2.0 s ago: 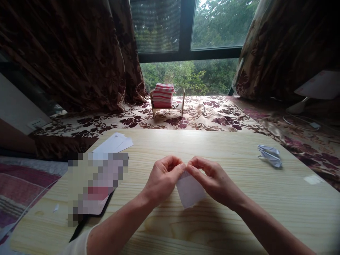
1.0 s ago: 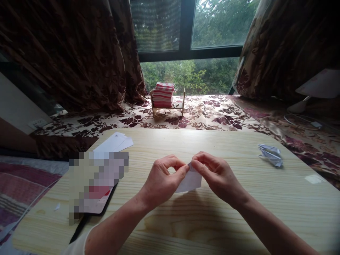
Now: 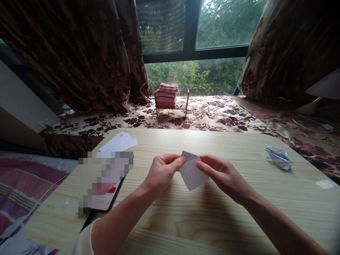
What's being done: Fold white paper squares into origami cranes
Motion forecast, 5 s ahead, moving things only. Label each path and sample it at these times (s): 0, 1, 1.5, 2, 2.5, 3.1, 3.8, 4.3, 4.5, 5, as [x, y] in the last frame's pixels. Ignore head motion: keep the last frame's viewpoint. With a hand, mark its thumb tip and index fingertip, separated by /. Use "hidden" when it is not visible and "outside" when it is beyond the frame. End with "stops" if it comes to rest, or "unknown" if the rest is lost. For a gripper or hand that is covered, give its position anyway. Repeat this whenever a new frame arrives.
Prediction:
white origami paper square: [193, 171] [193, 173] [186, 173] [185, 172] [184, 173] [184, 173] [188, 172] [184, 167] [176, 156] [195, 175]
left hand: [190, 161]/[193, 165] [192, 163]/[193, 172] [188, 162]/[186, 172] [186, 164]/[184, 172] [186, 163]/[187, 171] [188, 159]/[190, 169] [188, 161]/[192, 172] [179, 151]/[181, 157] [172, 146]/[173, 148] [193, 169]/[193, 176]
right hand: [195, 164]/[190, 167] [196, 167]/[192, 161] [198, 171]/[185, 168] [198, 171]/[184, 169] [198, 171]/[183, 170] [198, 171]/[183, 171] [190, 170]/[197, 182] [194, 168]/[200, 183] [202, 161]/[198, 166] [198, 165]/[200, 169]

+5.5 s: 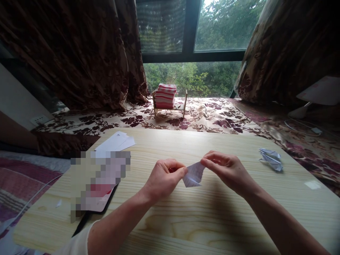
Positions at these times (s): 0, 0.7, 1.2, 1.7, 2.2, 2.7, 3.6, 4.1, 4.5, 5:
white origami paper square: [193, 175] [190, 163] [189, 168] [188, 174] [187, 175] [188, 174] [189, 170] [192, 171] stops
left hand: [190, 169]/[193, 176] [188, 161]/[189, 165] [186, 163]/[189, 170] [184, 167]/[186, 176] [183, 167]/[181, 177] [186, 167]/[185, 176] [189, 171]/[194, 168] [191, 172]/[196, 171] [191, 171]/[189, 180] [191, 172]/[192, 183]
right hand: [199, 161]/[201, 167] [193, 161]/[194, 169] [190, 164]/[189, 163] [189, 168]/[188, 167] [192, 168]/[187, 167] [195, 170]/[181, 169] [198, 163]/[189, 157] [193, 163]/[190, 169] [194, 161]/[192, 171] [195, 162]/[192, 171]

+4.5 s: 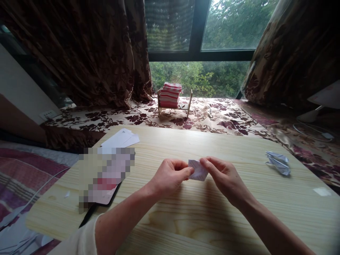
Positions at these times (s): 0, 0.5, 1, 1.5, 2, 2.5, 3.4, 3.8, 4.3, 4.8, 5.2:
white origami paper square: [198, 170] [199, 171] [200, 175] [200, 173] [195, 175] [198, 169] [198, 163] [199, 173] [202, 178] [200, 174] [200, 175]
left hand: [195, 170]/[193, 179] [195, 171]/[196, 181] [197, 174]/[199, 183] [197, 172]/[198, 180] [193, 164]/[194, 171] [196, 170]/[189, 183] [194, 164]/[191, 177] [196, 170]/[193, 178] [198, 172]/[190, 186] [202, 180]/[198, 192] [202, 179]/[200, 192]

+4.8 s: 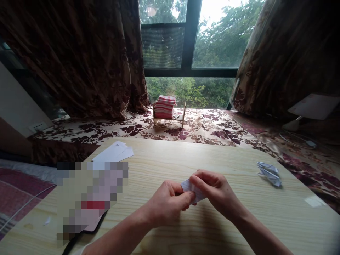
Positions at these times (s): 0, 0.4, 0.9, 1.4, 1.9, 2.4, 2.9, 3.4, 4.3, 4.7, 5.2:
white origami paper square: [193, 191] [193, 192] [193, 186] [193, 191] [193, 194] [193, 193] [187, 184] [186, 177] [183, 185] [189, 194] [188, 182]
left hand: [195, 197]/[192, 211] [195, 197]/[194, 210] [197, 193]/[192, 210] [188, 185]/[184, 197] [186, 185]/[188, 201] [196, 193]/[193, 209] [191, 189]/[187, 202] [190, 193]/[186, 204] [184, 177]/[184, 182] [188, 181]/[187, 192] [185, 182]/[180, 199]
right hand: [191, 176]/[192, 187] [193, 175]/[192, 183] [193, 173]/[192, 183] [190, 179]/[190, 186] [188, 179]/[187, 189] [189, 179]/[190, 191] [191, 177]/[194, 191] [192, 176]/[194, 187] [185, 185]/[187, 198] [190, 182]/[200, 199] [198, 172]/[199, 187]

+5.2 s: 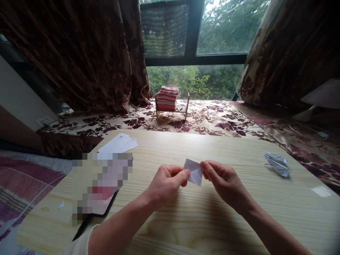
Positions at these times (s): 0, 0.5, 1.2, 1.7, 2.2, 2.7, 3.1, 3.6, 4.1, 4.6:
white origami paper square: [193, 172] [188, 168] [187, 175] [187, 177] [190, 177] [192, 184] [193, 181] [189, 180] [191, 190] [188, 195]
left hand: [191, 172]/[186, 189] [188, 167]/[191, 178] [189, 171]/[197, 178] [186, 169]/[191, 180] [189, 171]/[195, 176] [188, 183]/[200, 179] [188, 178]/[197, 165] [184, 165]/[189, 165] [182, 174]/[180, 185] [181, 175]/[178, 183]
right hand: [204, 163]/[205, 178] [197, 174]/[194, 168] [193, 178]/[187, 168] [198, 179]/[188, 176] [193, 181]/[194, 179] [200, 170]/[197, 173] [201, 164]/[198, 173] [194, 176]/[188, 169] [193, 179]/[193, 184] [193, 182]/[198, 189]

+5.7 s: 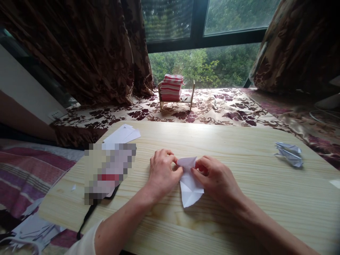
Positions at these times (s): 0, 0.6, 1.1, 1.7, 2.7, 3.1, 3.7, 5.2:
left hand: [180, 168]/[180, 167] [182, 166]/[182, 168] [183, 167]/[182, 171] [182, 170]/[184, 173] [181, 175]/[187, 174] [188, 173]/[187, 175] [184, 177]/[186, 176] [182, 175]/[187, 173]
right hand: [194, 170]/[199, 175] [194, 168]/[199, 174] [194, 171]/[196, 174] [194, 172]/[191, 175] [202, 174]/[190, 178] [203, 175]/[196, 182] [202, 175]/[196, 180] [202, 174]/[190, 179]

